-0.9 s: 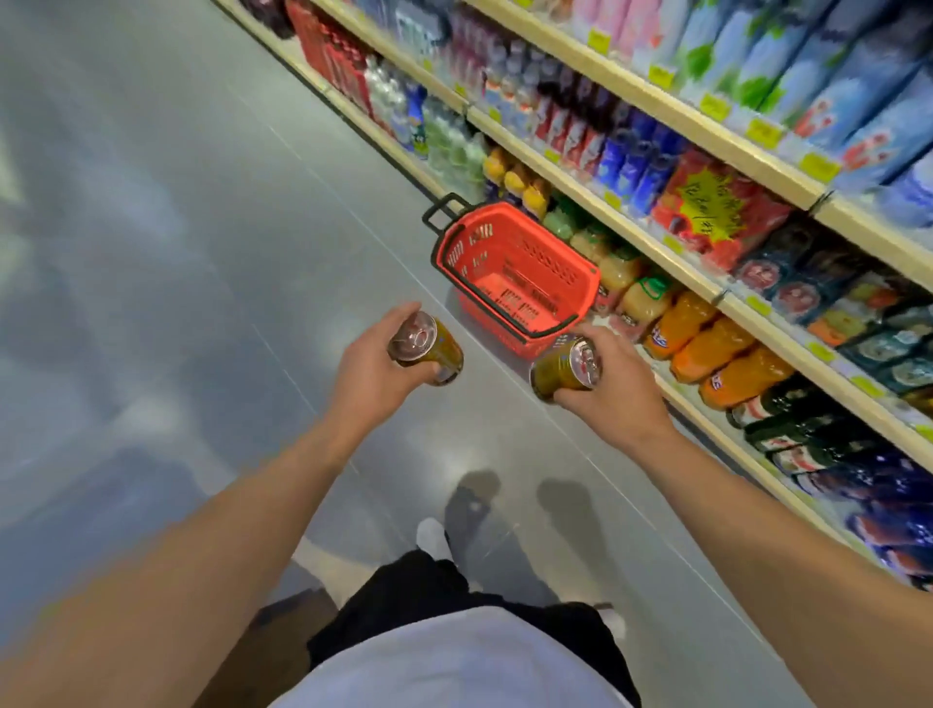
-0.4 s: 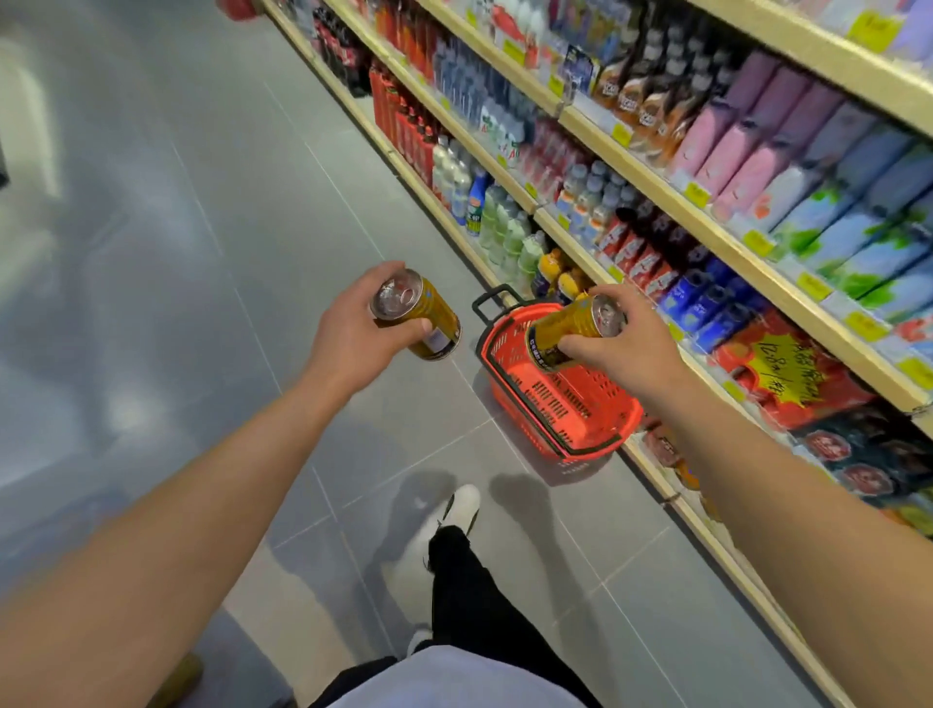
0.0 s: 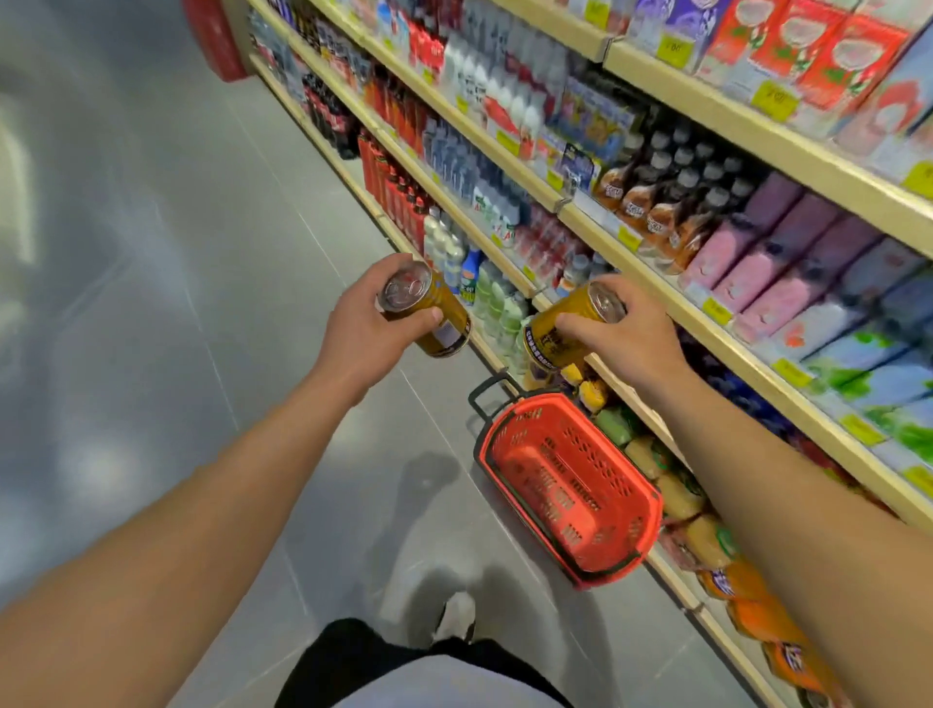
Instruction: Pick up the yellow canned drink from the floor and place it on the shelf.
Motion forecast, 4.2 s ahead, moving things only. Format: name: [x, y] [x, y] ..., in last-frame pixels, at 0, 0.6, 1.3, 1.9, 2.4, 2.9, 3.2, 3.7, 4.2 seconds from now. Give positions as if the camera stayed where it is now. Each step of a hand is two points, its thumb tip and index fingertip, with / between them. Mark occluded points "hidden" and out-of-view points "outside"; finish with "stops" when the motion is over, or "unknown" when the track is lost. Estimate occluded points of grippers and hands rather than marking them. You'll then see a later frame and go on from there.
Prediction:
yellow Red Bull can: [429, 309] [422, 107] outside outside outside outside outside outside outside
yellow Red Bull can: [571, 326] [513, 118] outside outside outside outside outside stops
left hand: [442, 306]/[422, 252] [427, 88]/[425, 62] outside outside outside outside outside outside outside
right hand: [556, 303]/[583, 269] [498, 100]/[536, 75] outside outside outside outside outside outside outside

